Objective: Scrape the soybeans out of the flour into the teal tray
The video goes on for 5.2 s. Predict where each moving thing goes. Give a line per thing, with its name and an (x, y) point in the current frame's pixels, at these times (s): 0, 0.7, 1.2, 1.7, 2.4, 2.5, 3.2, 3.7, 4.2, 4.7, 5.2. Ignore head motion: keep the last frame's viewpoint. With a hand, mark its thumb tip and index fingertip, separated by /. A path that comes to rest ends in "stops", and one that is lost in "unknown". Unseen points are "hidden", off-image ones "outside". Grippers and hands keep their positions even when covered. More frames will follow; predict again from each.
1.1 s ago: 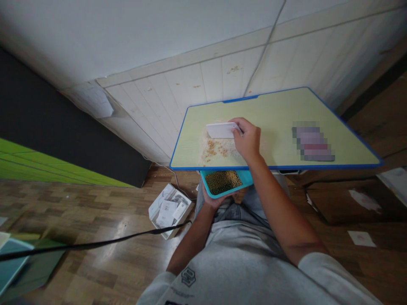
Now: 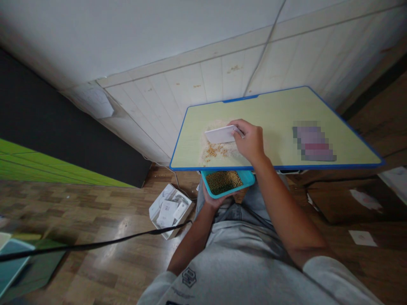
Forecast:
white phone-shaped scraper: (221, 135) (218, 139) (244, 128) (241, 131) (228, 140) (229, 142) (226, 144) (240, 137) (239, 139) (234, 144) (233, 145)
right hand: (232, 134)/(224, 127) (229, 139)/(220, 136) (250, 126)/(247, 122) (250, 130)/(243, 124) (238, 141)/(231, 133) (240, 143)/(232, 134) (237, 146)/(229, 137) (249, 140)/(245, 130) (249, 143)/(243, 133) (244, 146)/(239, 137) (244, 146)/(238, 138)

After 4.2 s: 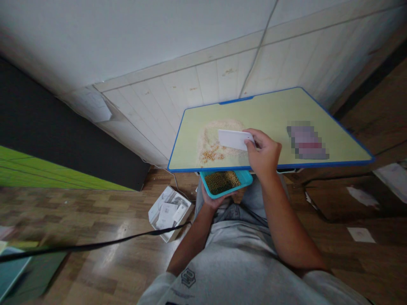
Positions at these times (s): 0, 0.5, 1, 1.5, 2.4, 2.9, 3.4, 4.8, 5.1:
white phone-shaped scraper: (235, 140) (231, 145) (230, 146) (236, 145) (231, 148) (233, 149) (238, 150) (241, 154) (242, 153)
right hand: (245, 143)/(239, 133) (240, 146)/(235, 138) (240, 146)/(234, 138) (246, 147)/(240, 137) (242, 149)/(236, 140) (243, 149)/(238, 141) (247, 149)/(245, 141) (248, 151)/(248, 143) (250, 152)/(251, 144)

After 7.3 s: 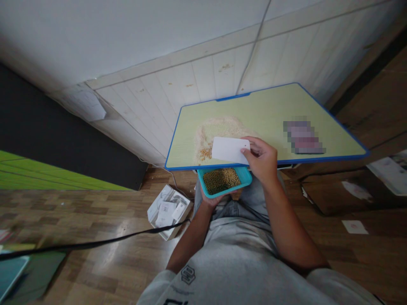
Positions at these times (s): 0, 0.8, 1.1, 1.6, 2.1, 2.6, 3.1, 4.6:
white phone-shaped scraper: (231, 150) (224, 149) (224, 149) (223, 153) (223, 154) (223, 154) (221, 154) (218, 157)
right hand: (237, 149)/(238, 141) (233, 149)/(230, 142) (233, 150)/(230, 143) (231, 152)/(229, 144) (231, 153)/(229, 145) (231, 153)/(230, 145) (230, 152)/(227, 145) (225, 156)/(224, 148)

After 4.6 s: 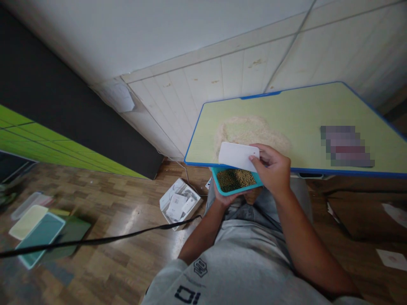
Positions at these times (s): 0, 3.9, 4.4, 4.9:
white phone-shaped scraper: (239, 157) (252, 147) (273, 144) (263, 143)
right hand: (247, 157)/(246, 148) (262, 149)/(262, 141) (281, 146)/(284, 137) (271, 147)/(271, 138)

